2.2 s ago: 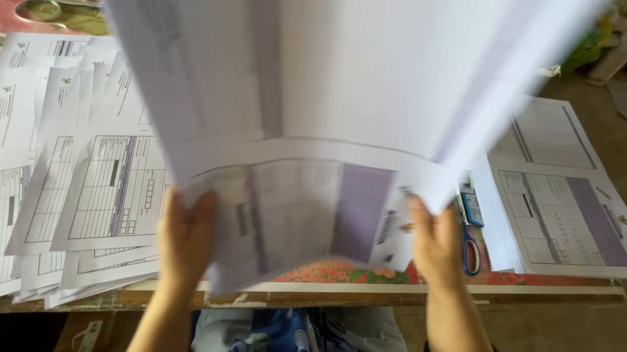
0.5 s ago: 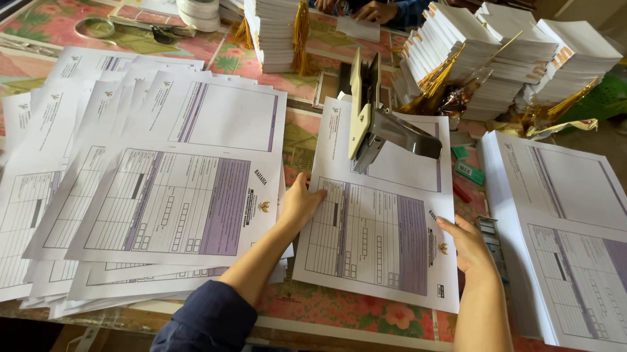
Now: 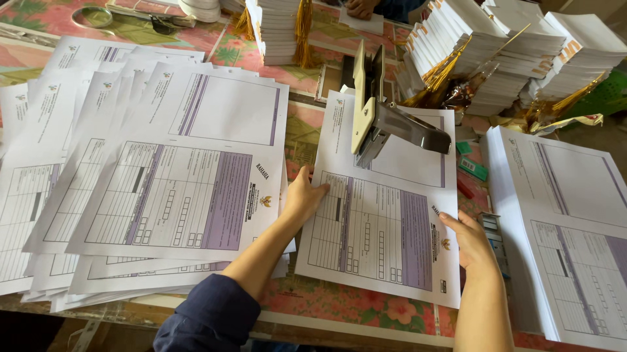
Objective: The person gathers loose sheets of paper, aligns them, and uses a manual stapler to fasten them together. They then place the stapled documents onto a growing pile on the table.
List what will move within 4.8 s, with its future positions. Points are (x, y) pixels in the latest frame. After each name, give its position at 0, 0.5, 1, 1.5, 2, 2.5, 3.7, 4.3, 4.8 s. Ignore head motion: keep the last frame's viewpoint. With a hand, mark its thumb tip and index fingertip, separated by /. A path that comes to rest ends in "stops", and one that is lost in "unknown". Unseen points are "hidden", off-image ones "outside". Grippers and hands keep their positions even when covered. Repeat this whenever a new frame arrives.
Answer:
purple-and-white printed form sheets: (384, 181) (384, 182) (384, 182) (384, 187) (344, 171) (335, 170) (188, 156) (183, 149) (183, 149)
purple-and-white printed form sheets: (586, 222) (586, 222) (586, 222) (586, 222) (586, 222) (586, 222) (586, 222) (586, 222) (601, 233)
left hand: (328, 191)/(318, 177) (329, 191)/(318, 177) (328, 192)/(321, 182) (330, 191)/(322, 181) (286, 182)/(280, 172) (278, 183)/(271, 174) (125, 163)/(117, 167) (190, 201)/(188, 191) (189, 203)/(188, 192)
right hand: (443, 220)/(444, 214) (451, 219)/(455, 214) (460, 45)/(445, 49) (346, 163)/(357, 135) (350, 129)/(366, 119) (349, 142)/(362, 122) (530, 259)/(549, 264) (530, 261)/(557, 254) (532, 275)/(549, 273)

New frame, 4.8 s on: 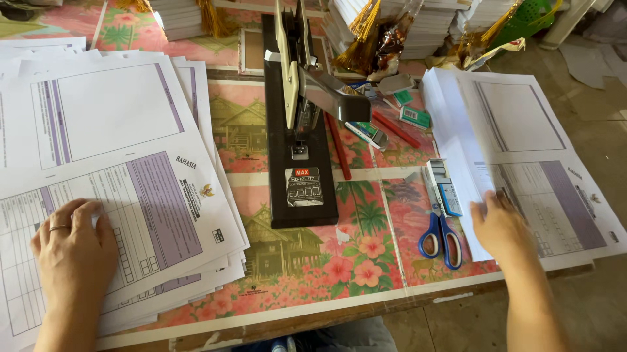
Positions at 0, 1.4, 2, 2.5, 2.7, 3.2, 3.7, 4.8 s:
purple-and-white printed form sheets: (527, 158) (364, 259) (378, 301) (445, 293) (440, 251) (417, 235) (386, 193) (279, 199)
left hand: (103, 226)/(99, 214) (349, 234)/(339, 188) (255, 215)/(256, 204) (257, 195)/(218, 153) (255, 190)/(245, 165) (263, 194)/(259, 169) (277, 197)/(261, 179) (212, 226)/(217, 207)
right hand: (475, 209)/(489, 203) (291, 333)/(290, 300) (499, 227)/(501, 200) (551, 215)/(583, 178) (516, 207)/(535, 178) (512, 210)/(528, 183) (464, 218)/(478, 197) (365, 205)/(364, 195)

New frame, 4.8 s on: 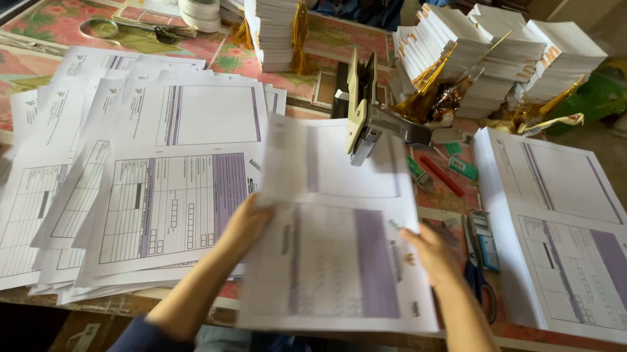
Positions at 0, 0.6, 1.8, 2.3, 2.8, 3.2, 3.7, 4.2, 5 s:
purple-and-white printed form sheets: (338, 203) (379, 180) (374, 176) (372, 175) (333, 167) (331, 167) (328, 168) (186, 155) (183, 144)
purple-and-white printed form sheets: (568, 220) (568, 220) (568, 220) (568, 220) (568, 220) (568, 220) (568, 220) (568, 220) (571, 233)
left hand: (270, 219)/(276, 206) (325, 184)/(314, 176) (323, 184)/(315, 179) (326, 185)/(318, 178) (280, 175)/(274, 167) (278, 176)/(270, 169) (269, 175)/(263, 167) (125, 159)/(125, 159) (214, 218)/(210, 191)
right hand: (406, 237)/(405, 230) (444, 220)/(444, 215) (415, 26)/(394, 45) (342, 144)/(353, 124) (341, 124)/(355, 116) (343, 141)/(359, 122) (377, 72)/(366, 78) (512, 263)/(537, 249) (525, 270)/(535, 269)

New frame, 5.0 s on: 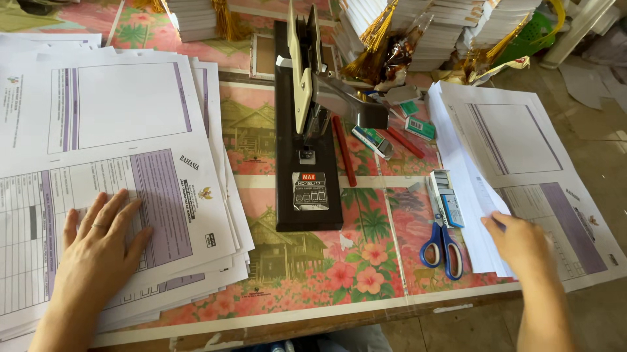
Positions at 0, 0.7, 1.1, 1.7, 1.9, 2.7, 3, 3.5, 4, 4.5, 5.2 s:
purple-and-white printed form sheets: (524, 184) (425, 249) (380, 270) (478, 348) (462, 325) (395, 207) (316, 194) (238, 224) (331, 160) (329, 159) (317, 160)
left hand: (150, 240)/(137, 207) (355, 233)/(348, 212) (356, 236)/(365, 227) (326, 224)/(304, 182) (307, 210)/(271, 170) (284, 214)/(274, 206) (192, 231)/(186, 220) (168, 258)/(174, 253) (280, 175)/(266, 168) stops
right hand: (485, 225)/(493, 221) (369, 282)/(369, 272) (388, 290)/(389, 258) (591, 248)/outside (567, 252)/(604, 210) (464, 241)/(456, 254) (429, 234)/(435, 209) (330, 238)/(323, 231) (400, 188)/(399, 184) (397, 187)/(398, 183) (299, 69)/(311, 37)

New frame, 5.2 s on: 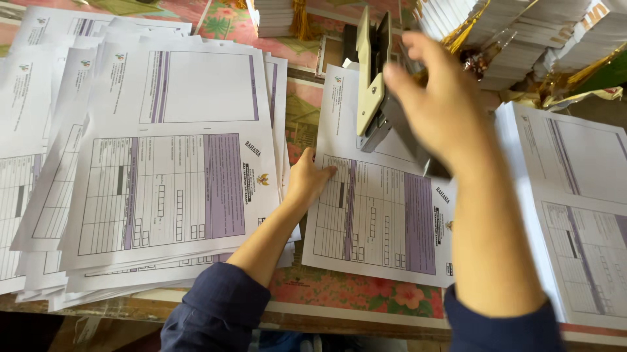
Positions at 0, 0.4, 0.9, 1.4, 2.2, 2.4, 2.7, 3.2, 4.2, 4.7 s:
purple-and-white printed form sheets: (384, 164) (377, 160) (337, 152) (339, 153) (194, 148) (179, 143) stops
purple-and-white printed form sheets: (596, 203) (596, 203) (596, 203) (596, 203) (596, 203) (598, 213) (602, 214) outside (616, 239) (478, 269)
left hand: (334, 173)/(323, 166) (334, 171)/(320, 161) (286, 165)/(274, 152) (285, 165)/(273, 155) (119, 161)/(99, 136) (132, 174)/(101, 141) (187, 219)/(185, 187) (181, 216)/(181, 190) (183, 213)/(182, 189) (428, 224)/(406, 202)
right hand: (392, 74)/(405, 43) (359, 137)/(374, 106) (361, 122)/(385, 105) (364, 157)/(377, 127) (516, 237)/(561, 230) (566, 262)/(564, 253) (579, 275)/(572, 257) (588, 279)/(587, 263) (555, 270)/(564, 279) (388, 309)/(390, 304)

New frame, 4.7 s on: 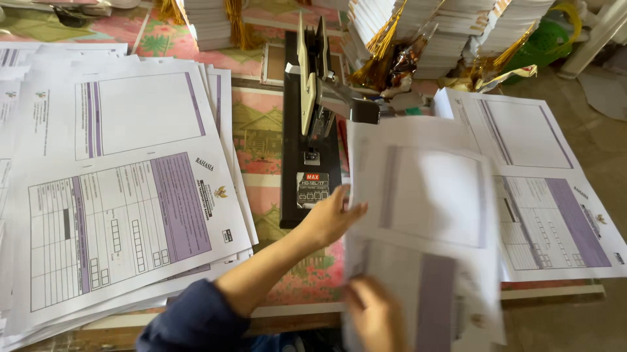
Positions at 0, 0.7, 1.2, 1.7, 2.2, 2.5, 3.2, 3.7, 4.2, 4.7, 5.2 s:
purple-and-white printed form sheets: (416, 244) outside (403, 308) (413, 262) (405, 205) (390, 202) (351, 250) (261, 266) (186, 264) (193, 256) (300, 270)
left hand: (367, 210)/(350, 193) (313, 268)/(321, 254) (261, 180)/(250, 132) (287, 190)/(257, 156) (282, 195)/(275, 175) (281, 191)/(271, 174) (269, 211)/(254, 204) (167, 274)/(166, 257) (114, 278)/(116, 262) (110, 268)/(108, 258) (268, 237)/(267, 214)
right hand: (345, 296)/(346, 291) (485, 242)/(481, 214) outside/(622, 183) (510, 201)/(533, 172) (485, 204)/(497, 189) (480, 209)/(497, 191) (427, 202)/(417, 204) (331, 214)/(327, 210) (287, 237)/(289, 220) (389, 229)/(400, 189) (477, 245)/(497, 220)

